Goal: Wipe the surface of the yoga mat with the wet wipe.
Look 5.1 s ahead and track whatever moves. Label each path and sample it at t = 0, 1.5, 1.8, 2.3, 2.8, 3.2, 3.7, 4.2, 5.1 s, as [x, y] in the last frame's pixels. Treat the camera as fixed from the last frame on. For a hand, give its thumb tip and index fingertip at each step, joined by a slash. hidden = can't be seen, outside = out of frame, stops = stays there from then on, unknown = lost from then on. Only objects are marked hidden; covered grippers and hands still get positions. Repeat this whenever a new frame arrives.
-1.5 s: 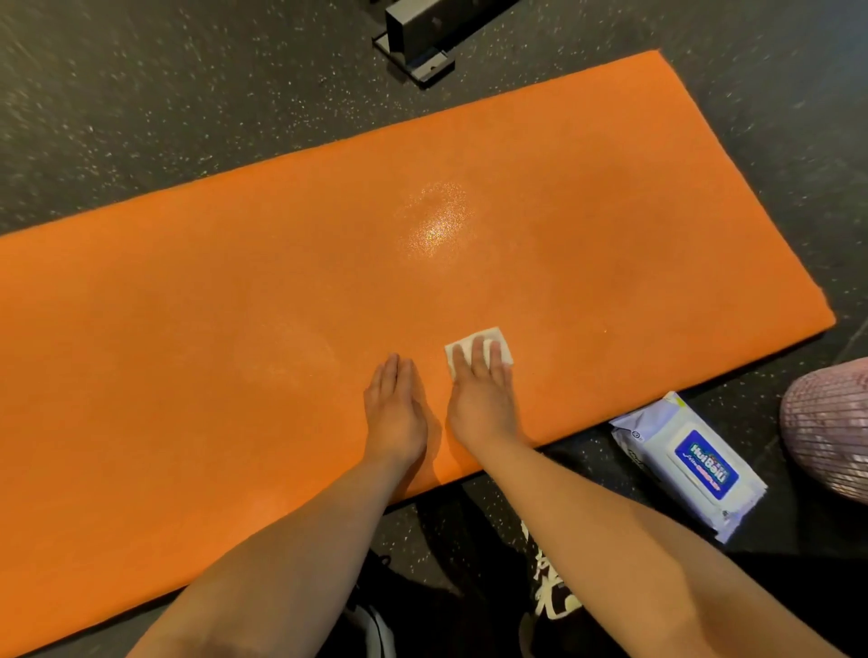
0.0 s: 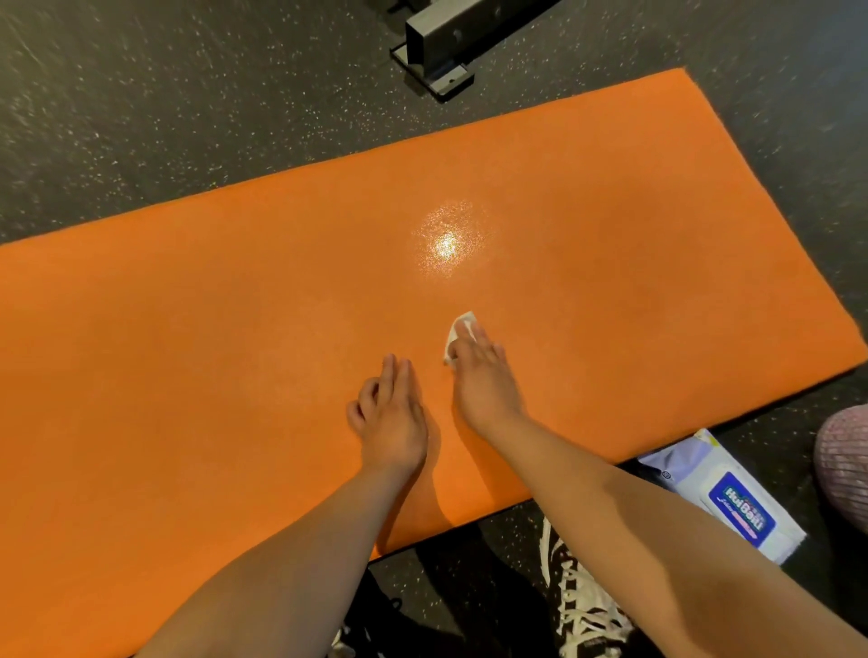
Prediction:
white wet wipe: [461, 336] [418, 299] [450, 286] [414, 289] [419, 284] [432, 267] [447, 246] [395, 236] [422, 208]
left hand: [409, 396]/[401, 360] [396, 339]/[388, 310] [397, 341]/[389, 309] [398, 320]/[392, 292] [397, 322]/[388, 292] [389, 304]/[379, 277] [397, 299]/[383, 269] [387, 273]/[371, 247] [375, 252]/[362, 227]
right hand: [461, 364]/[449, 360] [402, 337]/[399, 296] [437, 322]/[437, 279] [405, 321]/[400, 291] [421, 312]/[414, 277] [432, 294]/[425, 261] [441, 275]/[441, 238] [393, 267]/[384, 236] [418, 233]/[411, 204]

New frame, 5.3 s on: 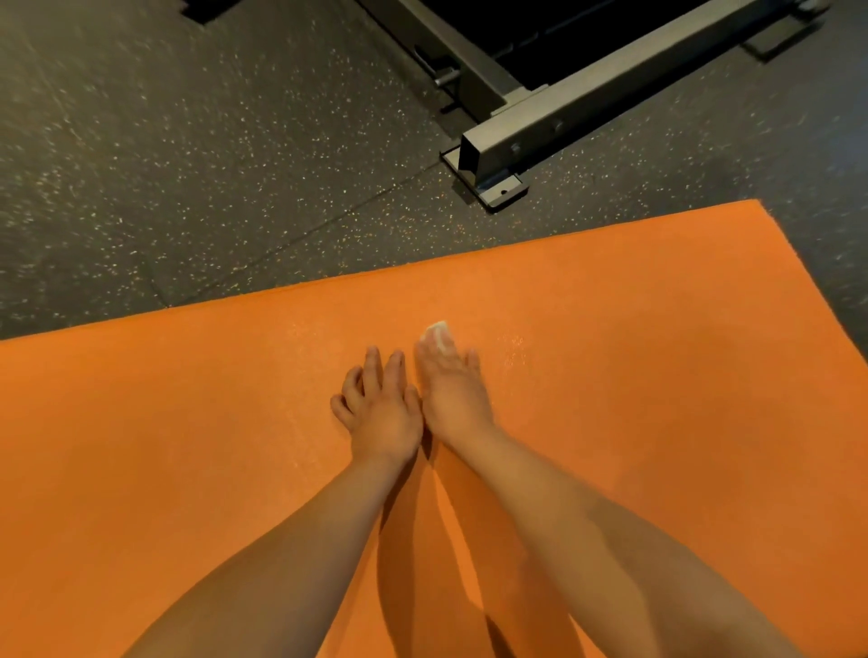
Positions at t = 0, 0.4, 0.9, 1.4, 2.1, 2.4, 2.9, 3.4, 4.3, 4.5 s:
white wet wipe: [437, 338] [411, 320] [420, 274] [388, 288] [413, 451] [441, 554] [491, 641] outside outside outside
orange yoga mat: [387, 468] [387, 468] [387, 468] [387, 468] [387, 468] [387, 468] [387, 468] [387, 468] [343, 471] [321, 462]
left hand: [407, 385]/[396, 353] [391, 355]/[383, 326] [394, 336]/[378, 302] [398, 350]/[368, 299] [403, 498]/[382, 454] [430, 597]/[405, 543] outside/[432, 629] outside outside outside
right hand: [422, 377]/[423, 334] [409, 357]/[399, 316] [425, 316]/[412, 268] [386, 324]/[371, 285] [419, 488]/[397, 430] [452, 595]/[424, 531] outside/[479, 613] outside/[525, 657] outside outside

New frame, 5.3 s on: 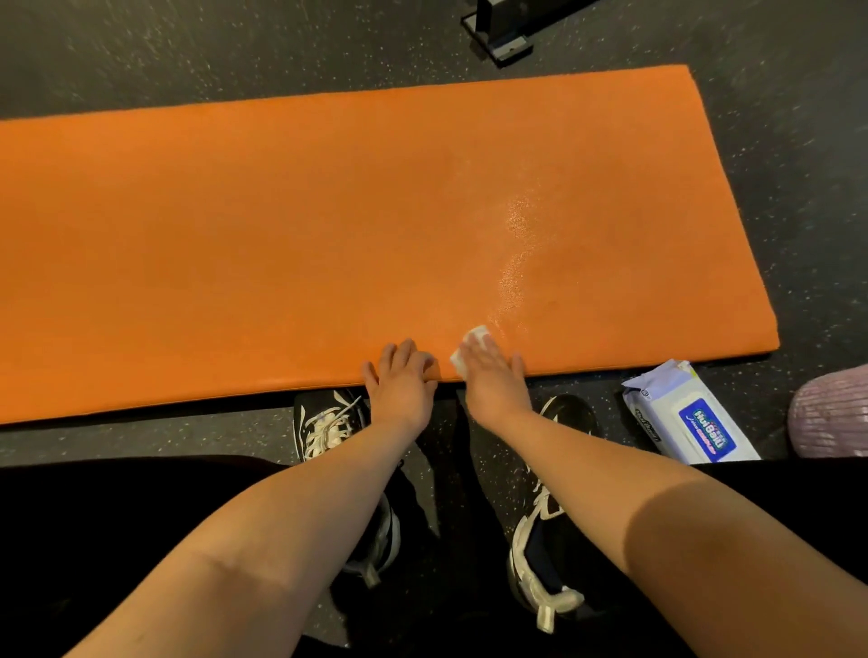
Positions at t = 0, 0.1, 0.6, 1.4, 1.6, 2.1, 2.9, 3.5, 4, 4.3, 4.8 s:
white wet wipe: [472, 347] [498, 341] [475, 327] [515, 339] [498, 335] [500, 330] [525, 322] [495, 321] [520, 315] [505, 321] [513, 323]
orange yoga mat: [359, 237] [363, 235] [372, 231] [365, 232] [359, 231] [332, 234] [332, 232] [343, 230] stops
left hand: [432, 377]/[432, 360] [438, 378]/[440, 358] [449, 371]/[451, 344] [462, 367]/[462, 348] [459, 355]/[458, 334] [443, 352]/[448, 343] [478, 350]/[476, 332] [476, 356]/[472, 328] [480, 358]/[475, 330] [487, 357]/[483, 329] [489, 354]/[491, 343]
right hand: [481, 382]/[467, 335] [494, 376]/[494, 327] [465, 359]/[463, 322] [502, 364]/[503, 334] [489, 354]/[486, 333] [478, 350]/[485, 331] [516, 354]/[514, 315] [490, 352]/[482, 320] [524, 354]/[509, 312] [498, 355]/[492, 319] [513, 359]/[499, 323]

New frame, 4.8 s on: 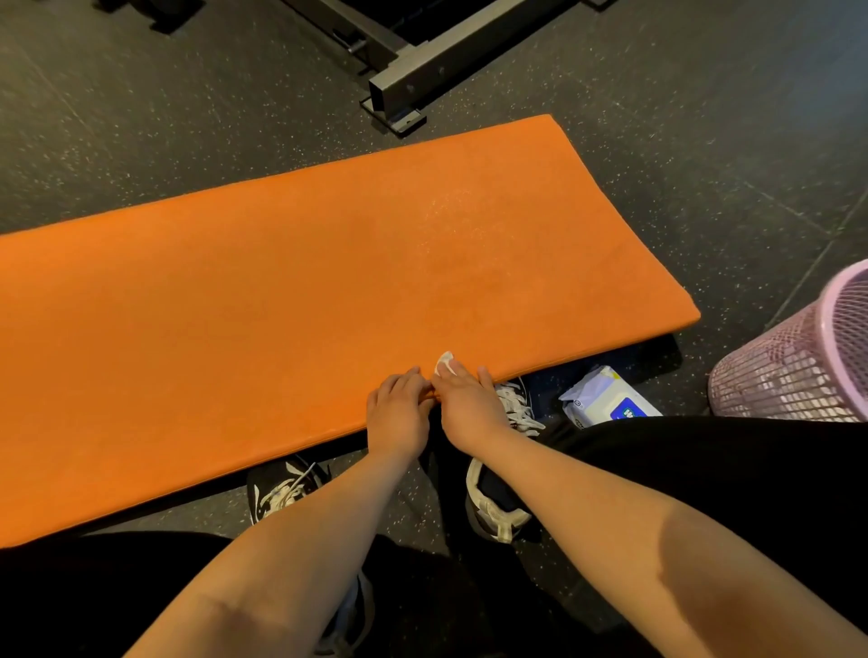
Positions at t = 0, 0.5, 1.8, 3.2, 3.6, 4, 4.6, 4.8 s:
white wet wipe: [445, 364] [456, 368] [449, 332] [490, 363] [477, 377] [475, 360] [495, 312] [442, 323]
orange yoga mat: [278, 307] [276, 307] [285, 311] [289, 307] [288, 313] [292, 317] stops
left hand: [428, 397]/[429, 386] [427, 392]/[428, 389] [431, 372]/[432, 360] [444, 395]/[441, 401] [446, 414]/[453, 409] [452, 396]/[451, 371] [437, 356]/[436, 337] [423, 355]/[424, 333]
right hand: [450, 398]/[433, 365] [451, 394]/[441, 374] [443, 356]/[440, 335] [478, 383]/[477, 369] [469, 400]/[466, 383] [470, 385]/[467, 358] [471, 334]/[481, 313] [443, 343]/[437, 323]

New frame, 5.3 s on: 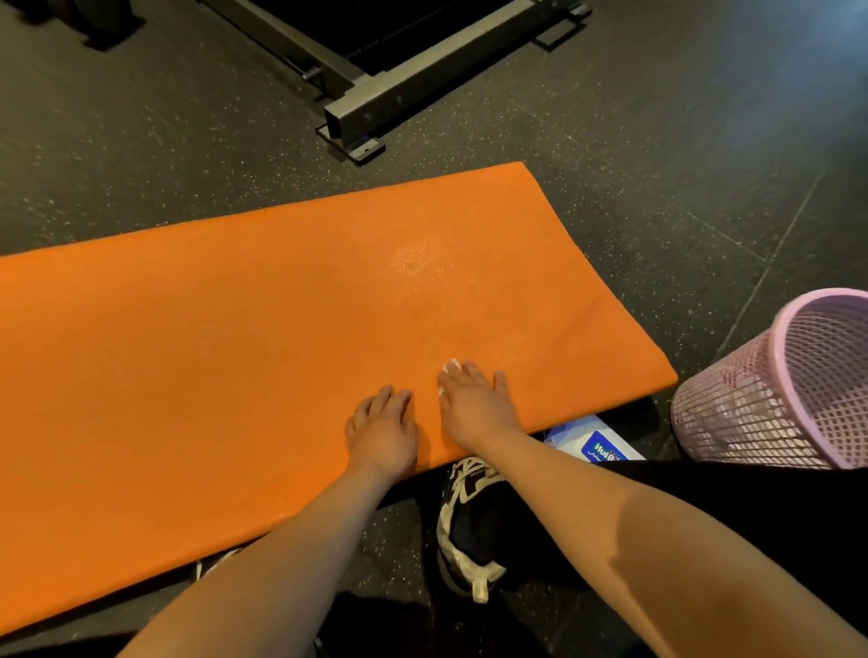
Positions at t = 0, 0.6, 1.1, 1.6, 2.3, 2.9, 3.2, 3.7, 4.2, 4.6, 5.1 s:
white wet wipe: [450, 370] [487, 391] [463, 398] [446, 405] [417, 405] [406, 421] [407, 423] [411, 418] [426, 373] [418, 348] [442, 344]
left hand: [408, 412]/[406, 389] [421, 438]/[416, 412] [417, 440]/[414, 414] [417, 440]/[416, 416] [401, 403]/[409, 410] [384, 403]/[392, 404] [375, 402]/[386, 401] [385, 413]/[402, 406] [404, 390]/[413, 367] [394, 376]/[386, 348] [402, 383]/[390, 351]
right hand: [447, 390]/[443, 367] [464, 412]/[475, 384] [442, 428]/[449, 399] [442, 444]/[435, 406] [418, 417]/[417, 380] [421, 422]/[411, 413] [439, 420]/[414, 410] [435, 414]/[416, 394] [434, 390]/[445, 361] [416, 376]/[412, 337] [442, 370]/[441, 333]

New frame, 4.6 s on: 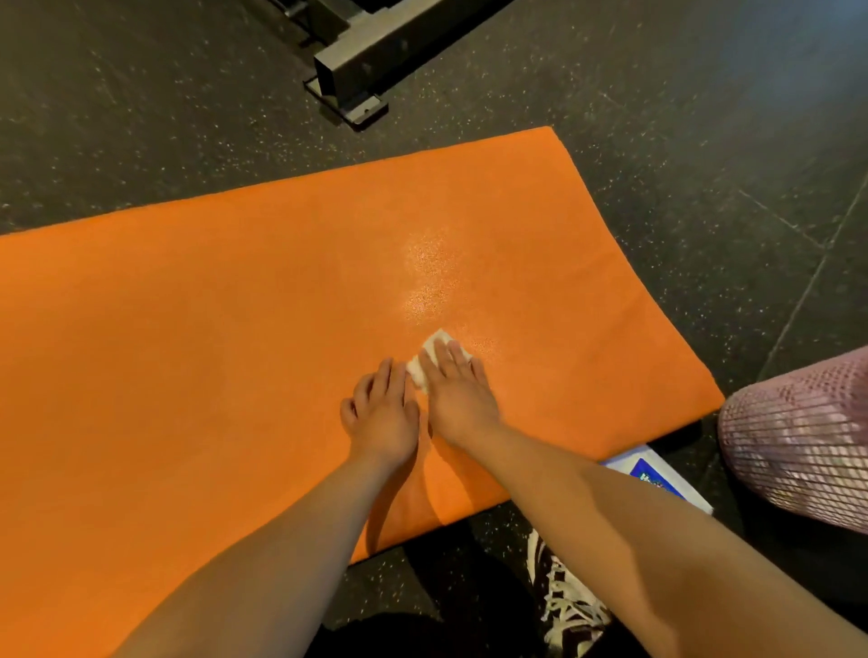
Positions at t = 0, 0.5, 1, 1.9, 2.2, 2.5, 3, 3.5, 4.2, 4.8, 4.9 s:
white wet wipe: [437, 358] [464, 353] [482, 374] [445, 368] [482, 335] [464, 318] [466, 303] [447, 289] [445, 279] [411, 282] [418, 282]
left hand: [410, 393]/[400, 359] [420, 401]/[403, 362] [428, 406]/[415, 370] [421, 405]/[417, 374] [403, 378]/[400, 345] [397, 360]/[396, 328] [392, 354]/[390, 323] [392, 333]/[384, 303] [391, 320]/[386, 290] [398, 308]/[390, 283] [398, 311]/[390, 283]
right hand: [435, 392]/[429, 344] [464, 383]/[462, 339] [474, 405]/[482, 361] [436, 401]/[438, 361] [461, 357]/[479, 324] [459, 346]/[461, 309] [460, 336]/[466, 292] [433, 318]/[437, 282] [437, 302]/[439, 273] [400, 310]/[397, 279] [418, 304]/[413, 275]

